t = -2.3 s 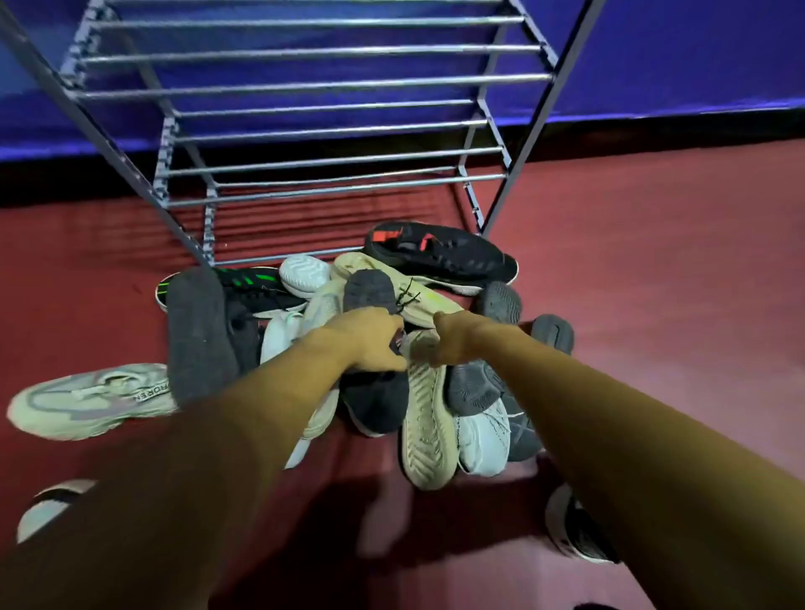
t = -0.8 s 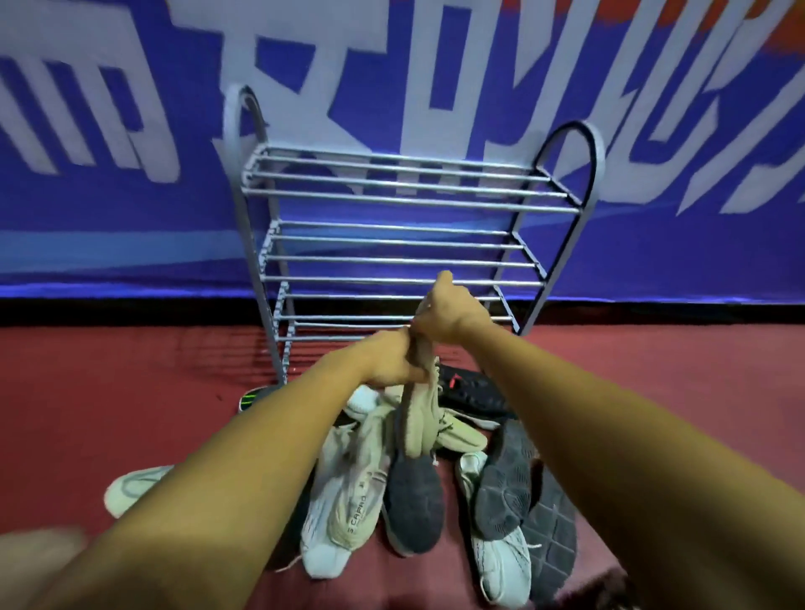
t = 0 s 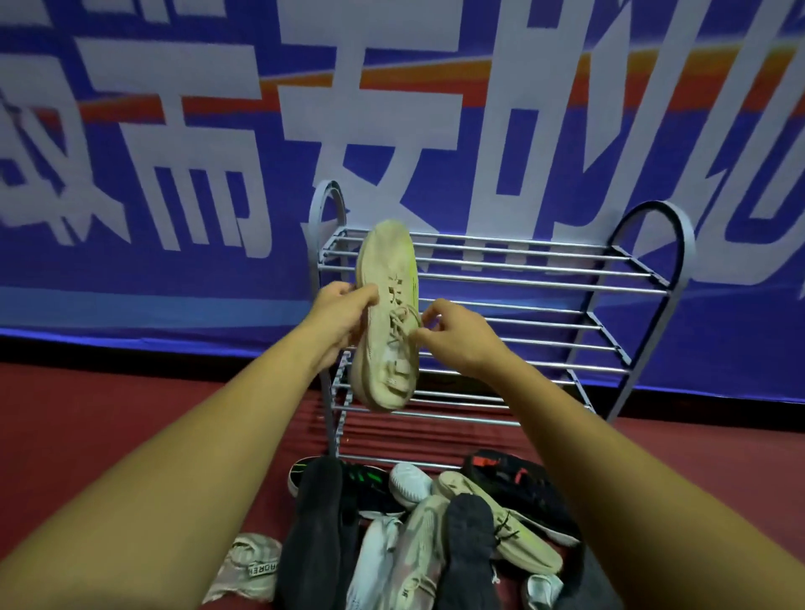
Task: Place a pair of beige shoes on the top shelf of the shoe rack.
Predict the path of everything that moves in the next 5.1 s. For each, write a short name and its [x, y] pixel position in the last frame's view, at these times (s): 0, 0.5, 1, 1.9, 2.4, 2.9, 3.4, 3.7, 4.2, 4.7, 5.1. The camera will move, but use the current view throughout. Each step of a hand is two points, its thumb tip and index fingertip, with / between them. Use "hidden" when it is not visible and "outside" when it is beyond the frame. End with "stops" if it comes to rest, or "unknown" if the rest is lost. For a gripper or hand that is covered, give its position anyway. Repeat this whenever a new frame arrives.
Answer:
beige knit shoe: [386, 317] [375, 268] [348, 246] stops
beige knit shoe: [503, 526] [503, 526] [503, 526] [503, 526] [503, 526] [504, 524] [504, 522] [473, 491] [472, 433] [443, 371] [452, 331]
left hand: [377, 298]/[373, 301] [365, 269]/[370, 272] [339, 244]/[336, 258] [373, 356]/[361, 356] [457, 461]/[449, 447] [451, 491]/[450, 481] [456, 480]/[455, 475] [457, 461]/[452, 455] [429, 381]/[426, 378] [401, 301]/[378, 308] [407, 288]/[398, 317]
right hand: [409, 327]/[422, 325] [392, 300]/[388, 319] [355, 254]/[363, 254] [401, 356]/[415, 347] [482, 459]/[495, 454] [464, 483]/[477, 489] [460, 486]/[469, 485] [474, 492]/[485, 489] [449, 405]/[451, 406] [433, 323]/[429, 331] [413, 264]/[418, 274]

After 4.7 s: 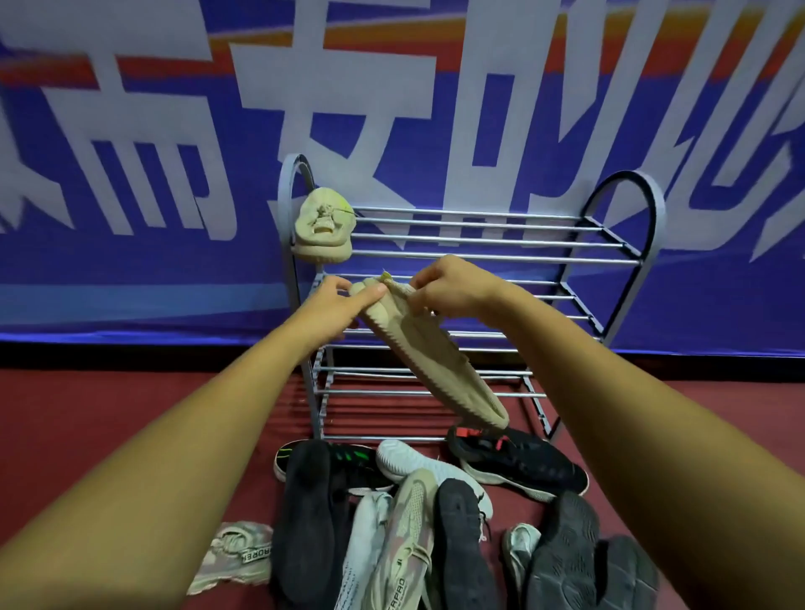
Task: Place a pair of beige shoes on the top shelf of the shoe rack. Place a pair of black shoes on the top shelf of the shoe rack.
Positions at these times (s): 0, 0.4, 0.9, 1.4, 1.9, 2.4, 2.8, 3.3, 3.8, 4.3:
beige knit shoe: [430, 352] [438, 312] [408, 293] [372, 248] [384, 238] [381, 232] stops
black shoe with red tabs: [516, 457] [516, 457] [516, 457] [516, 457] [516, 457] [516, 457] [516, 457] [516, 457] [516, 457] [525, 420]
left hand: [384, 284]/[360, 291] [391, 270]/[381, 300] [416, 326]/[415, 316] [372, 287]/[376, 276] [377, 261]/[379, 268] [381, 255]/[376, 259] [383, 252]/[376, 251] [403, 284]/[395, 288] [443, 397]/[435, 388] [475, 456]/[466, 434]
right hand: [418, 305]/[414, 314] [396, 245]/[401, 255] [398, 229]/[400, 220] [404, 285]/[413, 298] [413, 266]/[419, 267] [400, 250]/[401, 257] [402, 236]/[398, 252] [425, 288]/[424, 293] [475, 405]/[480, 411] [503, 455]/[509, 450]

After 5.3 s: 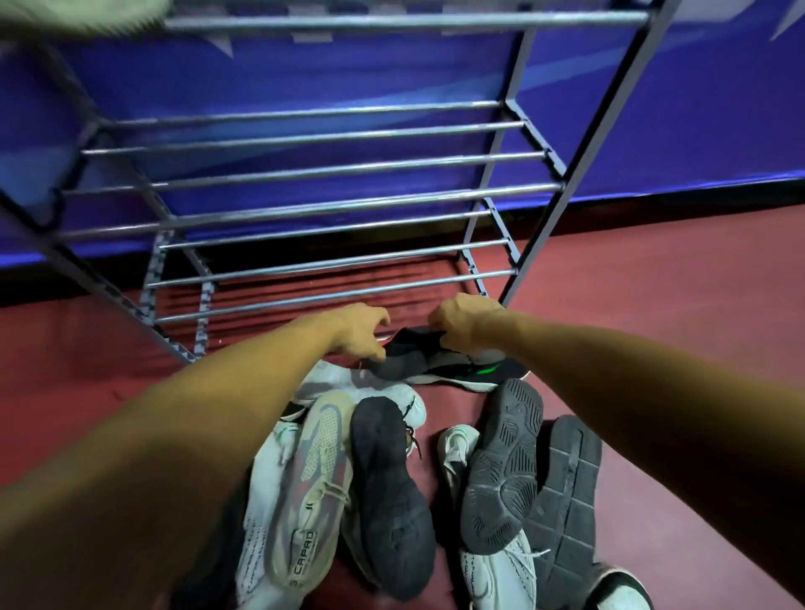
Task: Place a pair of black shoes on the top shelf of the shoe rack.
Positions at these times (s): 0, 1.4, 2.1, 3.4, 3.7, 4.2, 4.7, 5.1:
black shoe with red tabs: [430, 352] hidden hidden outside outside outside outside outside
left hand: [382, 357]/[385, 320] [306, 306]/[290, 300] [210, 297]/[259, 240] outside/[206, 30] [219, 2]/[221, 31] outside/[225, 10] outside/[215, 14] [209, 5]/[230, 41]
right hand: [447, 336]/[437, 336] [223, 149]/[249, 159] [287, 60]/[318, 88] outside/[282, 41] outside/[283, 32] outside/[286, 34] outside/[288, 64] outside/[307, 72]

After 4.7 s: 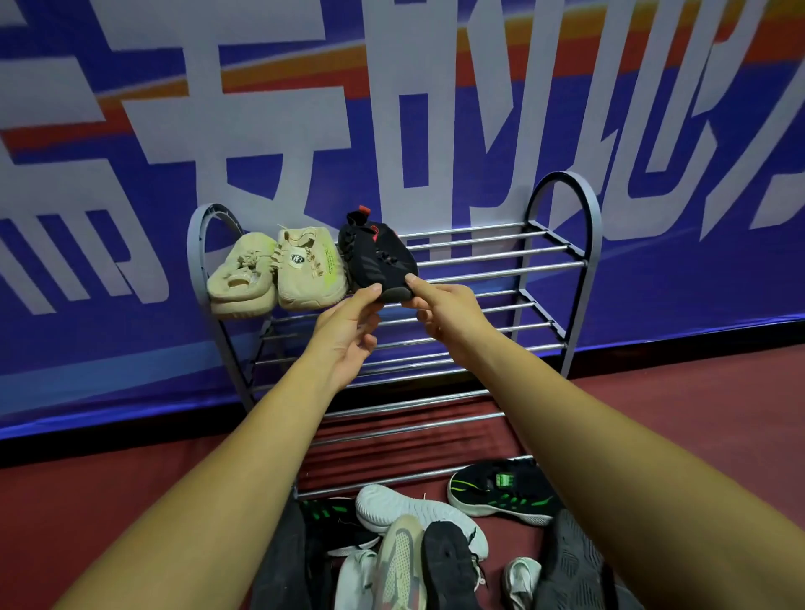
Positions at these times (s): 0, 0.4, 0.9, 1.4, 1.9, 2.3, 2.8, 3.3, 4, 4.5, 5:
black shoe with red tabs: [570, 566] [570, 566] [570, 566] [570, 595] [567, 591] [558, 548] [530, 377] [483, 358] [480, 347] [437, 391] [464, 328]
left hand: [383, 291]/[380, 294] [380, 292]/[382, 300] [453, 421]/[447, 431] [554, 584]/[539, 588] [551, 603]/[541, 590] [556, 525]/[536, 534] [475, 340]/[494, 351] [477, 331]/[488, 311] [486, 309]/[482, 304] [427, 319]/[419, 346] [452, 369]/[459, 362]
right hand: [411, 276]/[403, 304] [415, 282]/[411, 306] [486, 426]/[494, 439] [556, 554]/[578, 572] [567, 588]/[588, 602] [563, 528]/[584, 539] [552, 375]/[564, 376] [490, 335]/[510, 378] [501, 301]/[514, 368] [470, 361]/[471, 379] [498, 280]/[485, 308]

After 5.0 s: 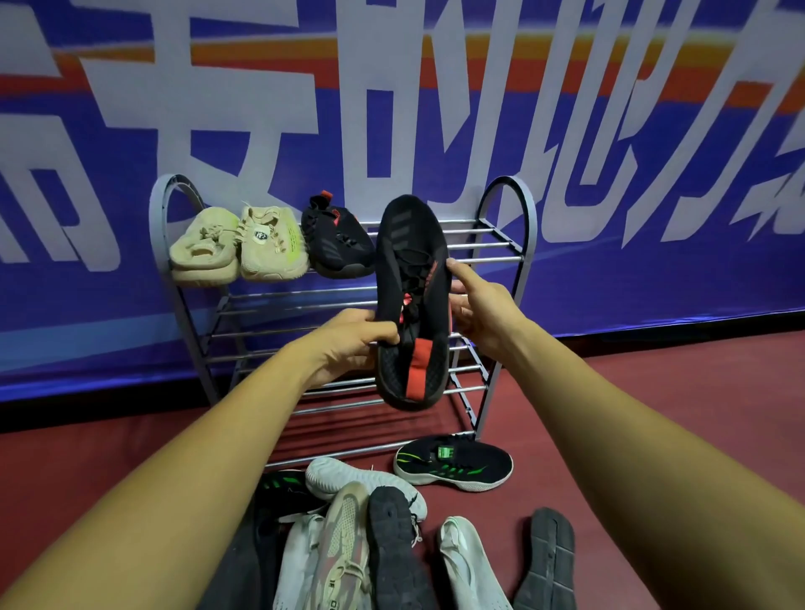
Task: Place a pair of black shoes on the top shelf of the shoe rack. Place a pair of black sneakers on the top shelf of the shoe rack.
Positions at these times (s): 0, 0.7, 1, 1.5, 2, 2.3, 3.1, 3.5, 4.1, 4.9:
black shoe with red tabs: [411, 302] [417, 271] [413, 255] [399, 243] stops
left hand: [400, 339]/[407, 333] [422, 262]/[419, 278] [421, 271]/[415, 283] [409, 265]/[403, 271] [408, 254]/[401, 264] [406, 258]/[400, 263] [401, 261]/[396, 267] [383, 315]/[382, 317] [370, 436]/[369, 439] [383, 528]/[371, 525]
right hand: [444, 264]/[432, 289] [439, 289]/[454, 313] [427, 268]/[438, 296] [421, 263]/[416, 293] [422, 246]/[424, 278] [425, 255]/[421, 284] [426, 255]/[423, 276] [408, 315]/[409, 327] [402, 459]/[418, 474] [383, 542]/[406, 538]

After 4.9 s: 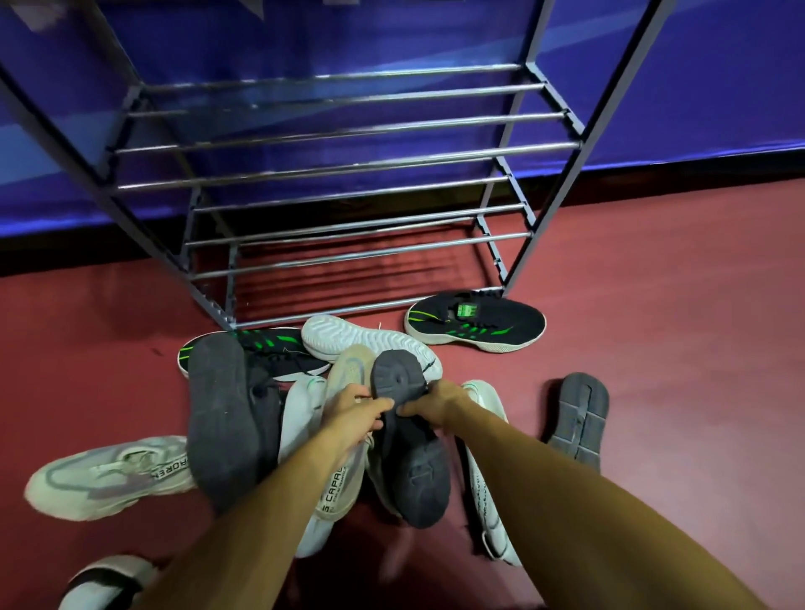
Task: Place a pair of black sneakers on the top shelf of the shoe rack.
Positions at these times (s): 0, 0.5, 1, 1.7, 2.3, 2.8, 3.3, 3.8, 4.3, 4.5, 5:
black sneaker with white lettering: [409, 436] [422, 352] [560, 52] outside outside outside outside outside outside stops
left hand: [391, 399]/[378, 393] [410, 295]/[396, 287] outside/[476, 26] outside outside outside outside outside [474, 50]/[465, 55] [441, 114]/[427, 118] [316, 123]/[308, 125]
right hand: [393, 410]/[418, 402] [421, 336]/[433, 316] [506, 133]/[545, 64] outside outside outside outside outside [590, 21]/[575, 45] [545, 83]/[539, 98] [416, 122]/[418, 134]

